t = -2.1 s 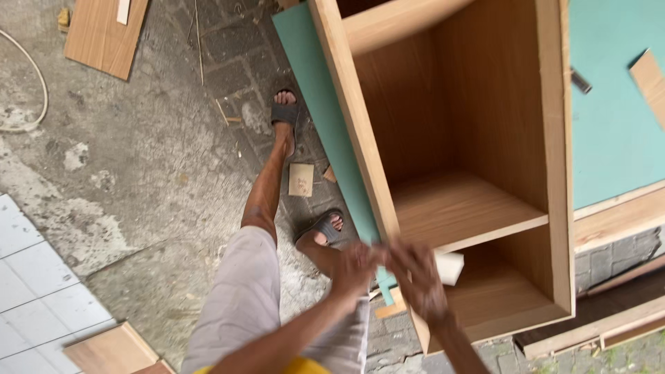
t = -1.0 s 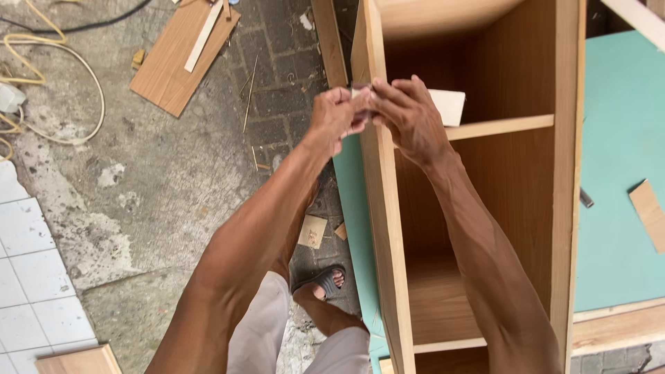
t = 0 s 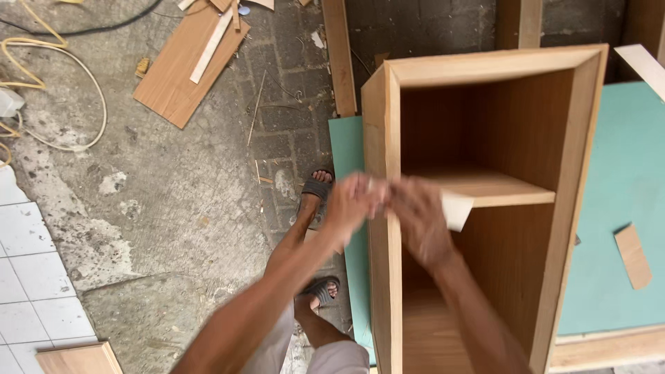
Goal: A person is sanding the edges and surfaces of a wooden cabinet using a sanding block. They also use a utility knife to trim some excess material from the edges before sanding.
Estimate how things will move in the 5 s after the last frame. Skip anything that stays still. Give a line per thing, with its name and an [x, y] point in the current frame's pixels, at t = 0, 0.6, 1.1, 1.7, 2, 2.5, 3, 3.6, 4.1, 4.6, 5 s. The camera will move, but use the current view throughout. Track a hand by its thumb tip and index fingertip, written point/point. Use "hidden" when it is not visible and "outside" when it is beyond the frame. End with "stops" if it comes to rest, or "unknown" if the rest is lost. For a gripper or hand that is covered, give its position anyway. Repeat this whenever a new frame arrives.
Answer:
wooden sanding block wrapped in sandpaper: [419, 202] [426, 99] [421, 83] [417, 82] [419, 85] [414, 91] [416, 90] [420, 87] [415, 93] outside [422, 316]
left hand: [379, 187]/[375, 196] [386, 93]/[378, 95] [388, 65]/[380, 68] [383, 59]/[377, 60] [384, 69]/[380, 69] [380, 69]/[375, 73] [380, 74]/[376, 74] [382, 75]/[376, 76] [379, 75]/[369, 78] outside [388, 300]/[387, 304]
right hand: [393, 209]/[391, 190] [387, 118]/[387, 103] [378, 92]/[385, 70] [377, 83]/[386, 62] [377, 93]/[385, 74] [376, 98]/[381, 78] [376, 101]/[381, 81] [382, 105]/[384, 85] [374, 102]/[380, 86] outside [396, 318]/[391, 308]

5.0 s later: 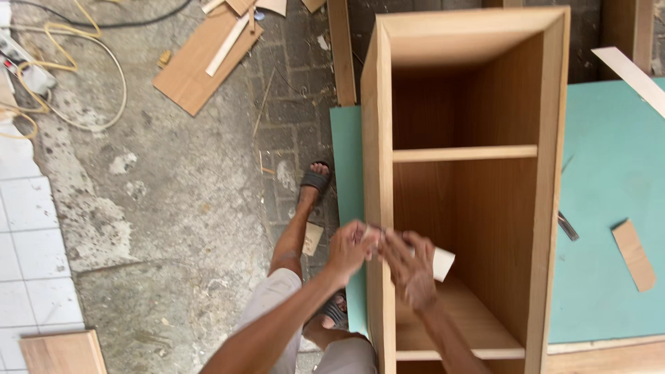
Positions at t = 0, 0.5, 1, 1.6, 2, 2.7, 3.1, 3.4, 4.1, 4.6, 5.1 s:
wooden sanding block wrapped in sandpaper: [408, 250] [403, 42] [430, 26] [433, 26] [412, 19] [442, 25] [527, 22] [464, 31] [567, 22] [540, 16] [569, 23]
left hand: [376, 236]/[374, 240] [373, 19]/[364, 28] outside outside outside outside outside outside outside outside outside
right hand: [383, 256]/[378, 242] [365, 41]/[371, 22] outside [411, 9]/[423, 0] [397, 5]/outside [416, 13]/[425, 2] [513, 4]/outside [442, 34]/[459, 6] outside outside outside

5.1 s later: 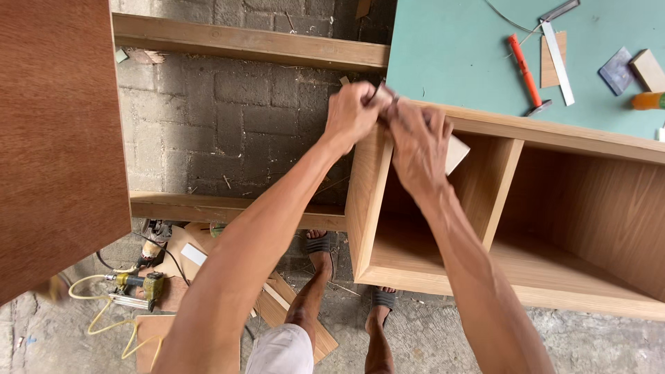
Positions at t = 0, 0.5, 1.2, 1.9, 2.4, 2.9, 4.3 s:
wooden sanding block wrapped in sandpaper: [419, 128] [415, 137] [388, 277] [388, 253] [419, 124] [391, 255] [398, 141]
left hand: [387, 104]/[378, 113] [381, 122]/[372, 132] [354, 269]/[346, 277] [349, 253]/[344, 261] [374, 116]/[374, 115] [354, 250]/[346, 262] [395, 124]/[413, 97]
right hand: [391, 129]/[389, 114] [390, 145]/[386, 130] [371, 284]/[361, 275] [366, 272]/[359, 264] [394, 127]/[387, 118] [372, 267]/[363, 257] [377, 153]/[387, 135]

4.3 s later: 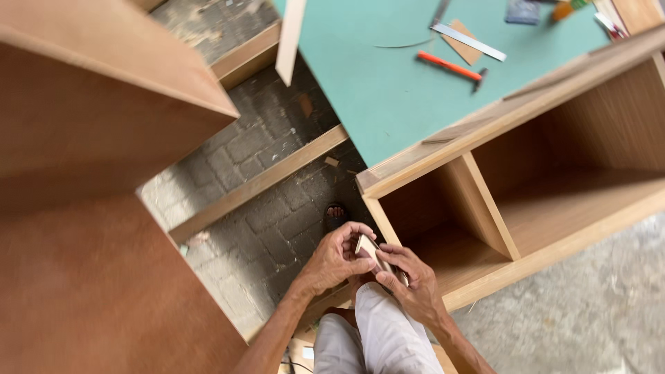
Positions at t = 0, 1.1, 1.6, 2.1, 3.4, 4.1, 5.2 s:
wooden sanding block wrapped in sandpaper: [382, 262] [375, 216] [385, 210] [406, 201] [482, 156] [425, 192] [561, 105]
left hand: [373, 264]/[373, 237] [369, 189]/[362, 184] [380, 181]/[371, 179] [396, 174]/[386, 170] [466, 128]/[448, 128] [408, 165]/[396, 162] [543, 76]/[526, 77]
right hand: [377, 274]/[376, 253] [362, 198]/[372, 190] [371, 196]/[381, 191] [387, 183]/[396, 179] [456, 146]/[465, 134] [409, 172]/[414, 159] [538, 89]/[550, 78]

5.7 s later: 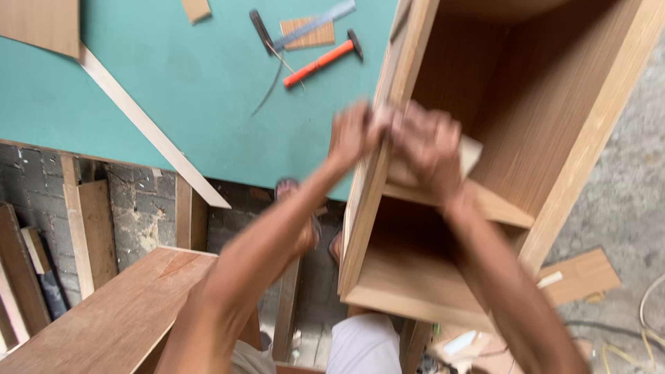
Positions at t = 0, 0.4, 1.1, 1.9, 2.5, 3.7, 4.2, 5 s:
wooden sanding block wrapped in sandpaper: [426, 137] [393, 236] [394, 204] [412, 152] [446, 54] outside outside outside
left hand: [383, 130]/[369, 135] [360, 205]/[353, 210] [370, 172]/[355, 179] [382, 129]/[371, 129] [403, 37]/[384, 40] outside outside outside
right hand: [392, 146]/[392, 132] [368, 227]/[374, 207] [369, 195]/[379, 175] [388, 147]/[392, 129] [421, 19]/[415, 2] outside outside outside

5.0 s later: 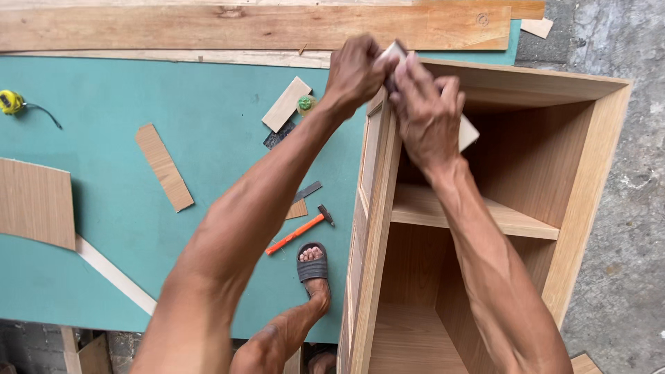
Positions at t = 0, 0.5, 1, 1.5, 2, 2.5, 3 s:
wooden sanding block wrapped in sandpaper: [428, 97] [425, 115] [427, 122] [407, 244] [387, 345] [426, 89] outside
left hand: [392, 59]/[375, 69] [386, 84]/[368, 93] [388, 92]/[373, 103] [373, 224]/[353, 226] [349, 314]/[341, 322] [388, 59]/[370, 68] outside
right hand: [394, 96]/[398, 69] [389, 124]/[390, 93] [391, 132]/[394, 106] [378, 247]/[376, 229] [364, 340]/[361, 322] [389, 99]/[391, 72] outside

